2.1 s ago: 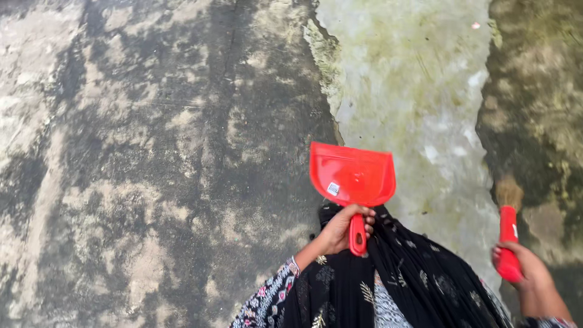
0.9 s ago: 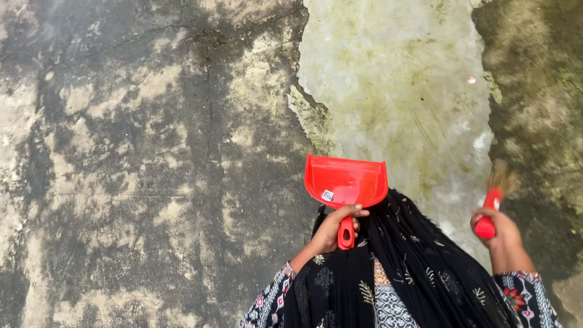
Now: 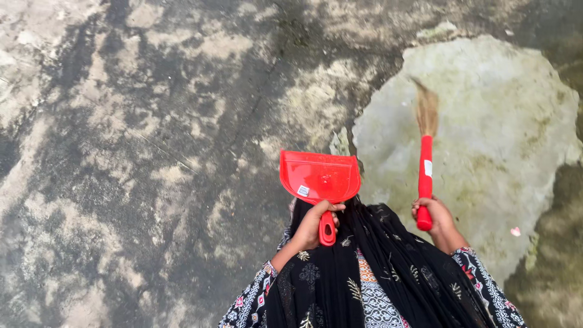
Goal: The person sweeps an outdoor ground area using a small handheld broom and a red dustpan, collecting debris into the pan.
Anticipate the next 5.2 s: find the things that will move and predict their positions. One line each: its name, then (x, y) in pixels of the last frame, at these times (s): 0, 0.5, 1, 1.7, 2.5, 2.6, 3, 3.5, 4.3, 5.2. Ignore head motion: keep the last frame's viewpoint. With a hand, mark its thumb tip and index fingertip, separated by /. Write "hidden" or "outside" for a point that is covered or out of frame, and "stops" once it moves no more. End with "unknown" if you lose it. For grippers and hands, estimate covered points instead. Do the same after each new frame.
red plastic dustpan: (321, 182) (264, 104) (210, 103) (181, 57) (116, 38) (107, 39) (61, 14) outside outside outside
small straw broom with red handle: (426, 155) (332, 135) (310, 54) (201, 30) (148, 25) (134, 13) outside outside outside outside
left hand: (331, 205)/(342, 208) (275, 127)/(286, 128) (224, 115)/(234, 112) (196, 61)/(205, 57) (128, 43)/(136, 41) (121, 42)/(128, 40) (77, 15)/(84, 12) outside outside outside
right hand: (417, 200)/(419, 196) (344, 144)/(345, 143) (311, 83)/(313, 79) (235, 36)/(227, 35) (168, 21)/(166, 26) (161, 11)/(160, 16) outside outside outside outside

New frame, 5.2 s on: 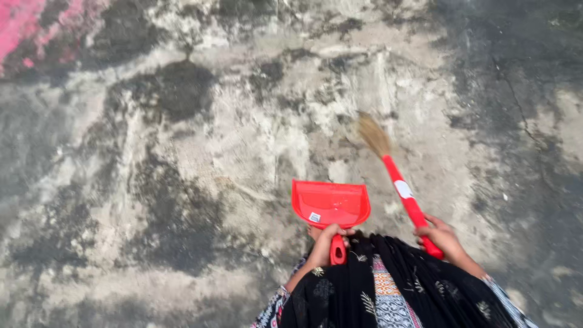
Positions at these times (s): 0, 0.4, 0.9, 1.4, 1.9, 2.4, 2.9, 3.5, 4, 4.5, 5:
red plastic dustpan: (332, 209) (301, 178) (271, 106) (290, 63) (278, 11) outside outside outside outside outside outside
small straw broom with red handle: (399, 182) (431, 181) (371, 104) (338, 28) (385, 32) outside outside outside outside outside outside
left hand: (340, 231)/(346, 233) (305, 194)/(310, 196) (282, 117)/(289, 117) (297, 74)/(303, 75) (280, 23)/(285, 25) outside outside outside outside outside outside
right hand: (418, 231)/(420, 213) (411, 200)/(414, 198) (368, 112)/(371, 113) (355, 48)/(354, 48) (376, 33)/(378, 37) outside/(341, 0) outside outside outside outside outside

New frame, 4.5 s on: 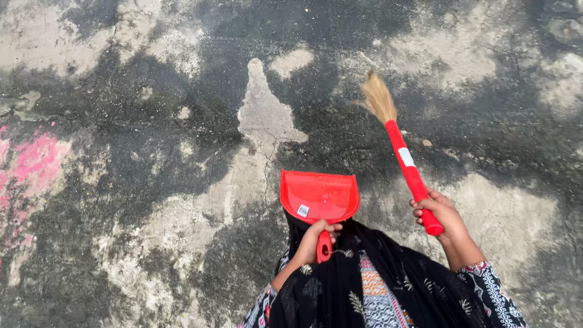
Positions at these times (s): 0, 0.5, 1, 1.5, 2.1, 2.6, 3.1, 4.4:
red plastic dustpan: (320, 201) (289, 105) (268, 34) outside outside outside outside outside
small straw broom with red handle: (403, 152) (402, 129) (373, 63) outside outside outside outside outside
left hand: (329, 227)/(338, 228) (297, 127)/(305, 130) (277, 51)/(285, 53) outside outside outside outside outside
right hand: (419, 204)/(416, 186) (397, 143)/(396, 145) (377, 65)/(377, 68) outside outside outside outside outside

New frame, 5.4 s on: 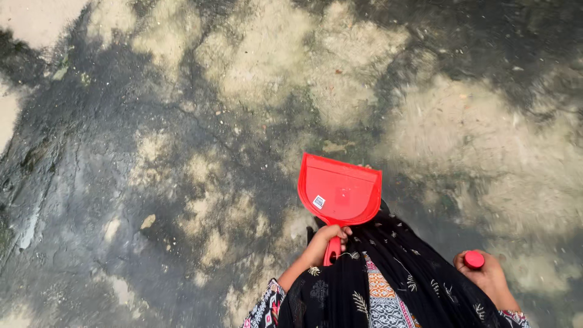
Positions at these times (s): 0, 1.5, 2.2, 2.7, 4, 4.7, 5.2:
red plastic dustpan: (339, 194) outside outside outside outside outside outside
small straw broom with red handle: (474, 260) (310, 20) outside outside outside outside outside
left hand: (341, 234)/(347, 235) (264, 12)/(270, 12) outside outside outside outside outside
right hand: (469, 245)/(464, 248) (319, 31)/(318, 32) outside outside outside outside outside

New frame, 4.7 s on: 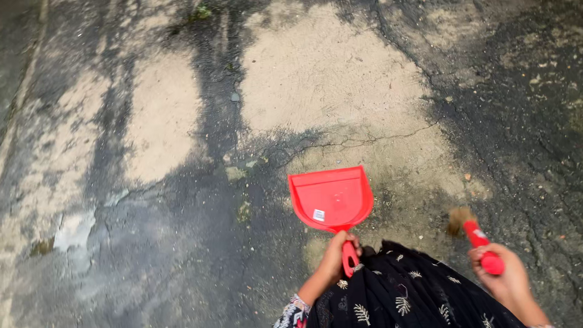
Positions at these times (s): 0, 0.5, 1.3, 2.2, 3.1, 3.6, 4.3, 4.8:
red plastic dustpan: (332, 203) (322, 152) (341, 48) outside outside outside outside outside
small straw broom with red handle: (476, 236) (463, 157) (402, 52) (374, 1) outside outside outside outside
left hand: (348, 237)/(353, 242) (334, 177)/(340, 182) (348, 65)/(350, 70) (320, 3)/(322, 7) outside outside outside outside
right hand: (485, 244)/(479, 244) (452, 163)/(453, 166) (415, 71)/(411, 73) (375, 8)/(375, 10) outside outside outside outside

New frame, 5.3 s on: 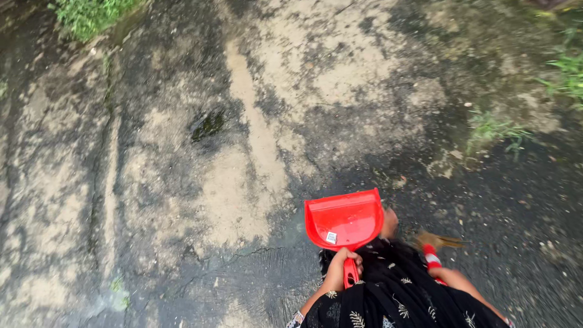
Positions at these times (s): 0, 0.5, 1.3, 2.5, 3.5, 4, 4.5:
red plastic dustpan: (345, 222) (311, 153) (307, 39) outside outside outside outside
small straw broom with red handle: (432, 259) (386, 128) (386, 68) outside outside outside outside
left hand: (353, 252)/(356, 261) (324, 173)/(329, 179) (311, 63)/(313, 69) outside outside outside outside
right hand: (425, 278)/(421, 266) (399, 159)/(395, 154) (376, 88)/(376, 94) outside outside outside outside

